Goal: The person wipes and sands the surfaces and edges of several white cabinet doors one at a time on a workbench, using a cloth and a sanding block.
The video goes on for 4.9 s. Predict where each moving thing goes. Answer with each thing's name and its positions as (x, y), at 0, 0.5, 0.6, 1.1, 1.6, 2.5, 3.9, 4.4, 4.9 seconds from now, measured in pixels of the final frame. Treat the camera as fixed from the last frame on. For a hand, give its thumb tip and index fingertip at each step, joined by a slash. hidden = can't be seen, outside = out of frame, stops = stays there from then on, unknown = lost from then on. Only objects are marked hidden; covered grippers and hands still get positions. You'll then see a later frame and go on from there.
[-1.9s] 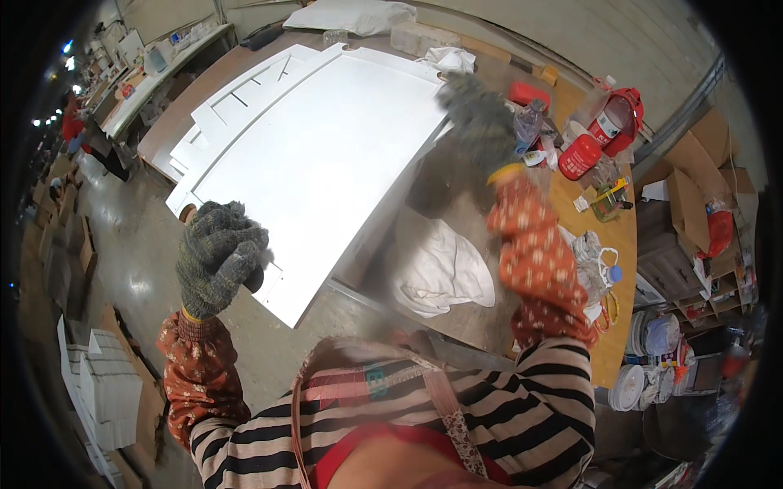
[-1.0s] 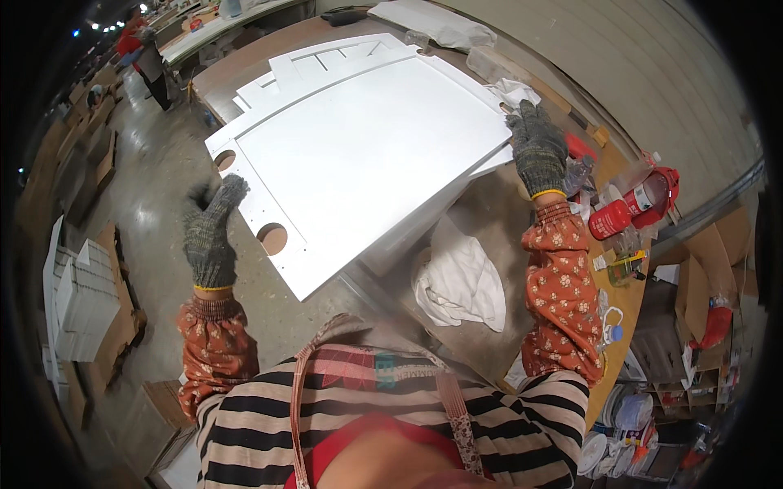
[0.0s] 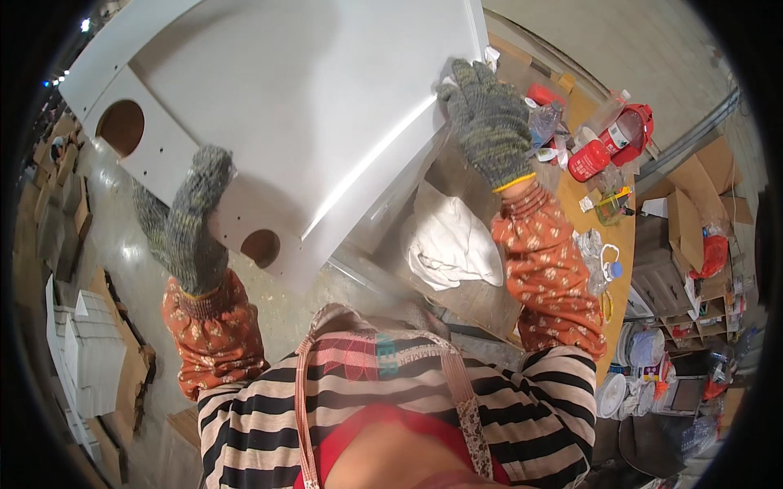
white cabinet door with round hinge holes: (294, 98) (279, 109) (280, 108) (302, 117) (301, 126) (297, 129) (321, 96) (320, 99) (327, 95)
gray sanding block: (449, 90) (430, 114) (426, 118) hidden hidden hidden (442, 116) (411, 73) (441, 126)
left hand: (211, 190)/(209, 161) (210, 204)/(204, 180) (222, 203)/(213, 179) (192, 203)/(189, 170) (207, 219)/(196, 193) (236, 205)/(209, 174) (223, 165)/(221, 138) (330, 184)/(304, 127) (321, 190)/(304, 124)
right hand: (442, 106)/(445, 83) (367, 176)/(365, 136) (421, 130)/(418, 104) (375, 143)/(373, 113) (367, 141)/(371, 117) (312, 219)/(294, 201) (452, 135)/(437, 109) (414, 80)/(403, 63) (450, 140)/(439, 120)

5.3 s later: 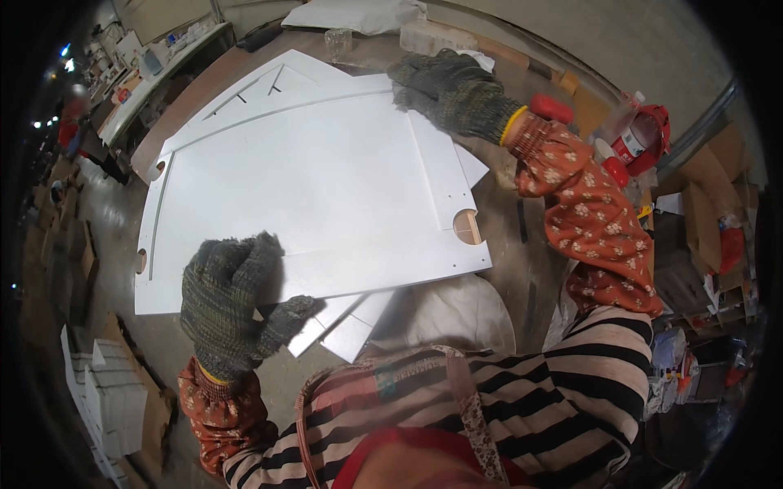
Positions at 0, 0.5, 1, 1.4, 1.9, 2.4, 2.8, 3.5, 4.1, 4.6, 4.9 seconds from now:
white cabinet door with round hinge holes: (306, 186) (293, 194) (306, 197) (298, 192) (316, 169) (326, 186) (327, 176) (334, 171) (323, 180) (324, 180) (320, 186)
gray sanding block: (406, 98) (431, 206) (437, 204) (442, 203) (447, 202) (438, 122) (436, 129) (433, 141) (427, 195) (444, 231) (425, 202)
left hand: (318, 306)/(275, 237) (315, 295)/(285, 236) (318, 294)/(283, 242) (312, 282)/(287, 233) (293, 262)/(277, 199) (366, 315)/(372, 239) (360, 317)/(370, 243) (363, 331)/(366, 243) (360, 313)/(361, 236) (363, 315)/(364, 238) (368, 320)/(369, 241)
right hand: (405, 98)/(400, 80) (452, 230)/(433, 216) (504, 212)/(501, 195) (407, 231)/(410, 192) (452, 219)/(438, 191) (440, 137)/(434, 99) (428, 237)/(423, 202) (429, 158)/(431, 142) (422, 221)/(414, 201) (435, 249)/(439, 213) (422, 232)/(412, 213)

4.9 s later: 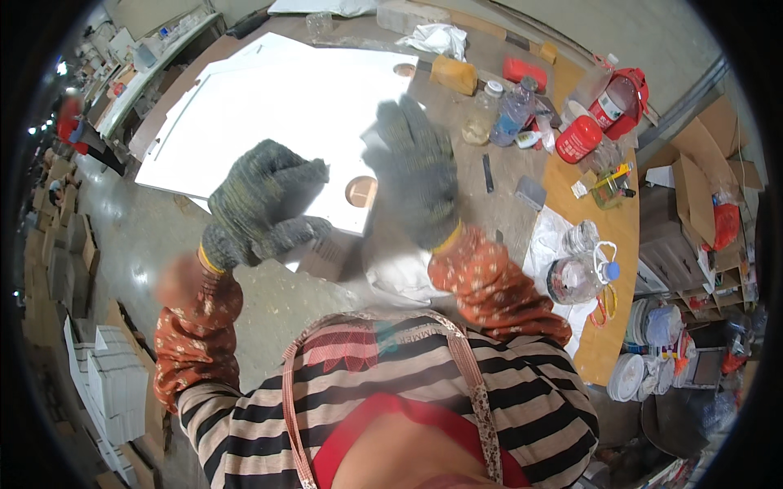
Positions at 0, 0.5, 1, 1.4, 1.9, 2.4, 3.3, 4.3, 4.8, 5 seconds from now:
white cabinet door with round hinge holes: (281, 122) (260, 123) (262, 120) (252, 131) (238, 129) (236, 139) (231, 134) (213, 163) (268, 149) (286, 148)
gray sanding block: (377, 141) (387, 96) (395, 62) (382, 90) (387, 89) (392, 81) (400, 67) (344, 70) (341, 47) (324, 48)
left hand: (317, 233)/(321, 167) (326, 223)/(322, 165) (342, 223)/(334, 159) (344, 222)/(332, 156) (345, 218)/(328, 164) (350, 210)/(324, 173) (350, 220)/(326, 179) (302, 196)/(304, 172) (297, 66)/(294, 48) (310, 59)/(310, 45)
right hand: (374, 166)/(366, 150) (381, 189)/(349, 159) (406, 67)/(387, 51) (383, 93)/(370, 78) (389, 89)/(389, 84) (375, 142)/(372, 131) (403, 73)/(389, 54) (370, 87)/(345, 63) (363, 60)/(349, 55) (341, 65)/(338, 57)

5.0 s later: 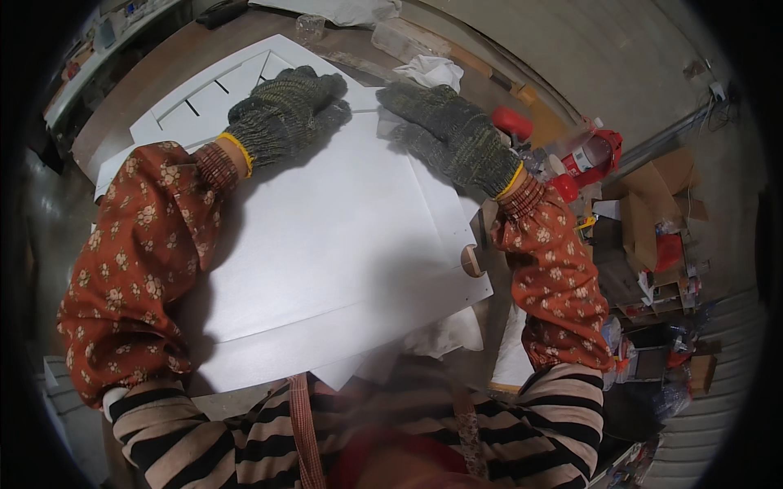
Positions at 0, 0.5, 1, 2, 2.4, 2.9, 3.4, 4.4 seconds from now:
white cabinet door with round hinge holes: (312, 232) (314, 230) (319, 222) (312, 234) (310, 234) (307, 230) (296, 233) (299, 237)
gray sanding block: (393, 126) (386, 132) (509, 247) (550, 249) hidden hidden hidden hidden
gray sanding block: hidden hidden hidden (429, 213) (397, 163) (446, 121) (414, 127) (412, 199)
right hand: (402, 148)/(396, 132) (396, 137)/(387, 124) (507, 255)/(513, 230) (427, 228)/(426, 185) (399, 173)/(394, 117) (460, 123)/(455, 92) (439, 128)/(412, 118) (427, 211)/(411, 193)

